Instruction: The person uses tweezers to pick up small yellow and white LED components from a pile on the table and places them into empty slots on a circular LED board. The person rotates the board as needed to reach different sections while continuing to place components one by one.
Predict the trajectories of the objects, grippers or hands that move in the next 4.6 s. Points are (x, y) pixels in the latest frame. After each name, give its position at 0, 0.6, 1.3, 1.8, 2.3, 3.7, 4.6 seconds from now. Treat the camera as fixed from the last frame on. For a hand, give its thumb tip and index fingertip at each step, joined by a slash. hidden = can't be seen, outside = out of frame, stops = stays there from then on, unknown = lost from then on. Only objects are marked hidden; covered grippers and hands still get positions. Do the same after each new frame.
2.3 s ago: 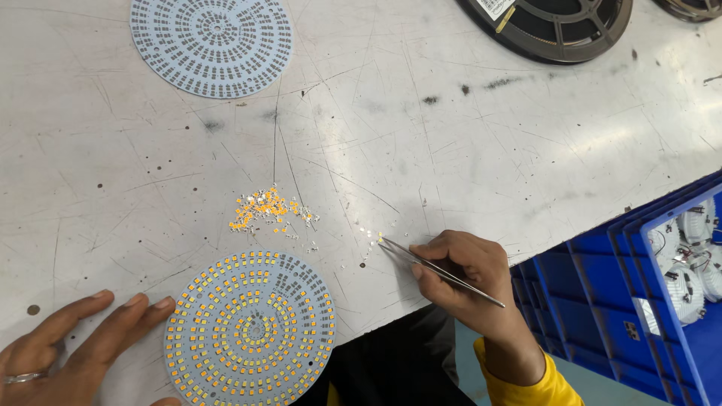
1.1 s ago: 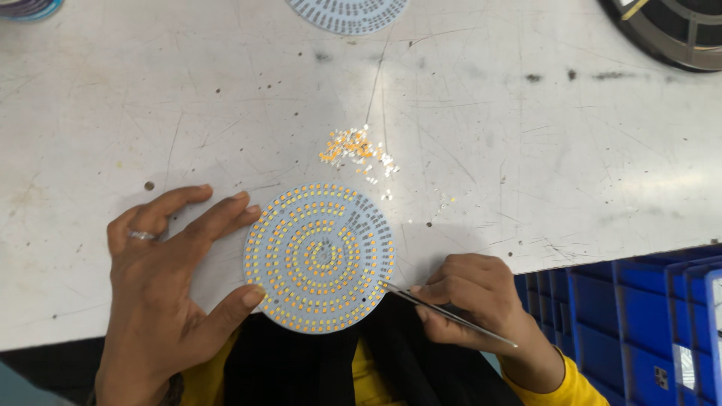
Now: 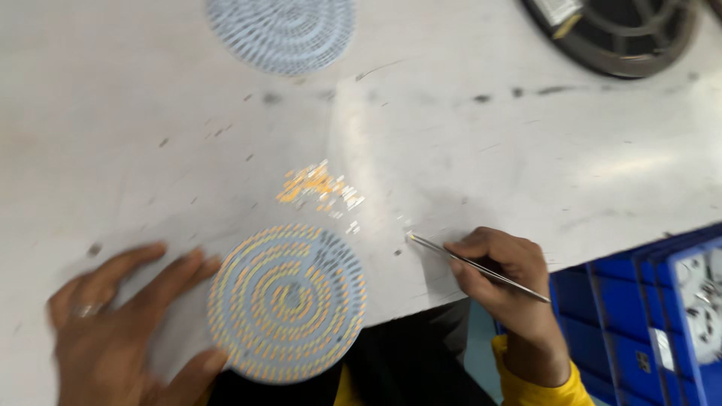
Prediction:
metal tweezers: (479, 268) (436, 323) (462, 257) (473, 255) (472, 257) (478, 255) (424, 307)
round board with yellow LEDs: (288, 303) (290, 301) (275, 305) (270, 307) (266, 307) (267, 306) (294, 299)
small yellow LED chip: (410, 236) (365, 308) hidden hidden hidden hidden hidden
small yellow LED chip: hidden hidden hidden (410, 221) (412, 219) (423, 213) (352, 294)
left hand: (222, 349)/(184, 269) (244, 336)/(205, 251) (212, 357)/(175, 267) (192, 349)/(172, 265) (180, 350)/(171, 268) (177, 356)/(170, 263) (255, 333)/(223, 252)
right hand: (449, 260)/(451, 251) (401, 325)/(407, 312) (435, 251)/(438, 241) (445, 246)/(449, 238) (445, 248)/(448, 241) (453, 240)/(455, 233) (390, 311)/(393, 299)

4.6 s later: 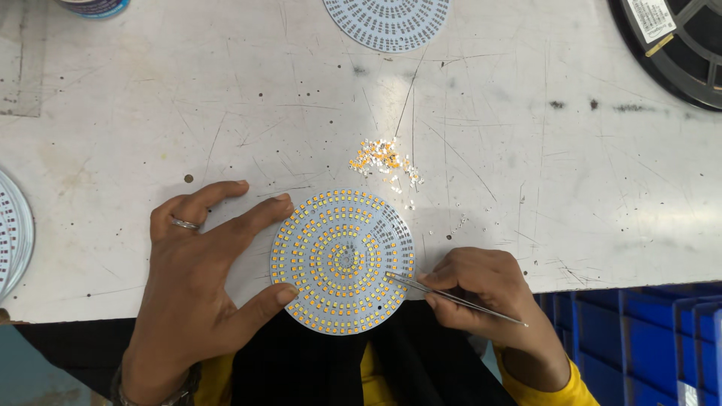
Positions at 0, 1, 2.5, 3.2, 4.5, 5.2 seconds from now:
metal tweezers: (457, 300) (498, 239) (495, 233) (509, 222) (475, 239) (476, 226)
round board with yellow LEDs: (343, 262) (316, 254) stops
left hand: (301, 287)/(284, 207) (232, 234)/(204, 176) (251, 238)/(222, 190) (253, 243)/(224, 193) (256, 249)/(226, 194) (257, 251)/(227, 198)
right hand: (423, 298)/(427, 287) (465, 219)/(463, 207) (460, 232)/(469, 225) (481, 212)/(487, 207) (468, 222)/(466, 222) (470, 219)/(469, 212)

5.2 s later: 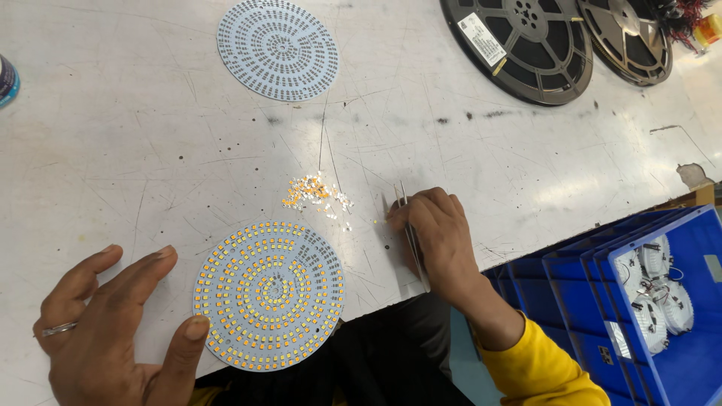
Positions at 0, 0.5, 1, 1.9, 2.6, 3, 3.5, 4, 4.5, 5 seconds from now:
metal tweezers: (411, 233) (417, 250) (451, 235) (448, 230) (457, 237) (439, 233) (435, 249) (440, 235) (436, 241) (424, 209)
left hand: (205, 314)/(160, 269) (207, 308)/(164, 262) (206, 313)/(164, 269) (203, 311)/(160, 272) (200, 313)/(156, 278) (199, 312)/(154, 275) (201, 312)/(158, 276) (205, 312)/(160, 269) (215, 315)/(170, 265) (220, 306)/(179, 258)
right hand: (404, 229)/(401, 223) (388, 243)/(402, 238) (433, 217)/(435, 216) (423, 224)/(432, 219) (427, 228)/(441, 225) (426, 217)/(427, 219) (416, 237)/(424, 239) (430, 225)/(429, 225) (421, 228)/(423, 233) (406, 207)/(404, 207)

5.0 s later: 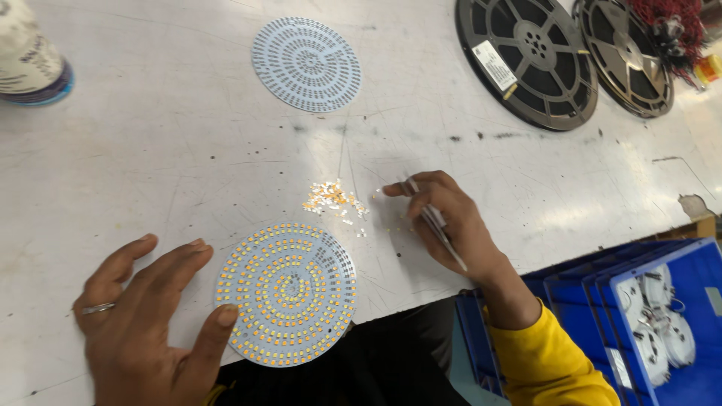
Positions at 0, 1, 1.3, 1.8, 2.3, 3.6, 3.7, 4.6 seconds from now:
metal tweezers: (433, 222) (423, 200) (488, 218) (457, 293) (458, 283) (449, 312) (450, 299) (402, 342)
round board with yellow LEDs: (285, 294) (285, 294) (287, 291) (298, 295) (291, 282) (299, 286) (299, 286) (305, 286)
left hand: (234, 302)/(199, 253) (205, 274)/(170, 230) (198, 263)/(175, 221) (238, 255)/(210, 210) (235, 260)/(205, 212) (232, 291)/(196, 219) (233, 298)/(195, 223) (275, 282)/(239, 208)
right hand: (415, 219)/(414, 218) (393, 195)/(387, 184) (484, 209)/(447, 187) (450, 287)/(439, 283) (454, 277)/(438, 254) (425, 301)/(433, 300) (425, 287)/(433, 284) (377, 333)/(385, 325)

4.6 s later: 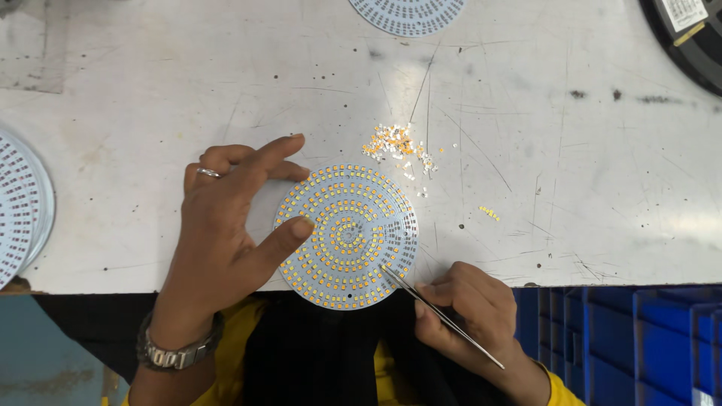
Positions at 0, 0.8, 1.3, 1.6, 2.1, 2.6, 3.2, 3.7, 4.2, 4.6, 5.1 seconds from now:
metal tweezers: (442, 316) (509, 273) (509, 271) (506, 268) (441, 307) (501, 276) (510, 270) (506, 271) (505, 263) (452, 288) (452, 292)
round board with yellow LEDs: (346, 237) (324, 244) (323, 244) (329, 243) (344, 238) (327, 243) (316, 246) (332, 242) (329, 242) (344, 238) (340, 241)
left hand: (321, 224)/(298, 139) (286, 239)/(267, 153) (283, 240)/(261, 156) (294, 237)/(274, 151) (323, 228)/(300, 141) (290, 240)/(275, 150) (279, 240)/(259, 158) (295, 236)/(272, 152) (298, 237)/(281, 151) (321, 232)/(302, 147) (311, 235)/(294, 149)
right hand: (418, 299)/(429, 293) (484, 256)/(493, 249) (486, 253)/(492, 246) (484, 252)/(490, 245) (414, 295)/(422, 283) (474, 260)/(478, 258) (489, 252)/(497, 247) (483, 255)/(486, 249) (486, 245)/(491, 244) (427, 284)/(434, 271) (429, 291)/(436, 278)

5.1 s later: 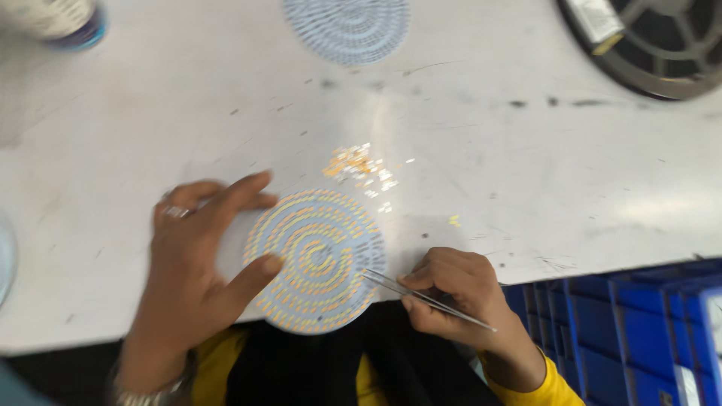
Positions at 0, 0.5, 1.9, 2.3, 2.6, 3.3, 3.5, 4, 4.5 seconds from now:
metal tweezers: (429, 300) (495, 270) (425, 291) (502, 257) (495, 259) (482, 272) (435, 285) (431, 294) (500, 267)
round board with yellow LEDs: (315, 262) (295, 269) (314, 259) (303, 264) (295, 266) (314, 262) (318, 263) (319, 262) (307, 269)
small yellow LED chip: hidden hidden hidden (442, 221) (437, 223) (419, 238) (366, 265) hidden hidden
left hand: (283, 259)/(260, 177) (258, 269)/(233, 190) (292, 257)/(266, 177) (268, 265)/(245, 183) (262, 267)/(235, 188) (276, 259)/(250, 174) (292, 255)/(266, 174) (299, 255)/(271, 173) (270, 261)/(246, 178)
right hand: (407, 301)/(413, 287) (474, 261)/(479, 257) (400, 291)/(402, 281) (476, 248)/(479, 243) (470, 253)/(474, 245) (453, 265)/(458, 261) (411, 287)/(412, 274) (403, 297)/(409, 285) (477, 256)/(481, 255)

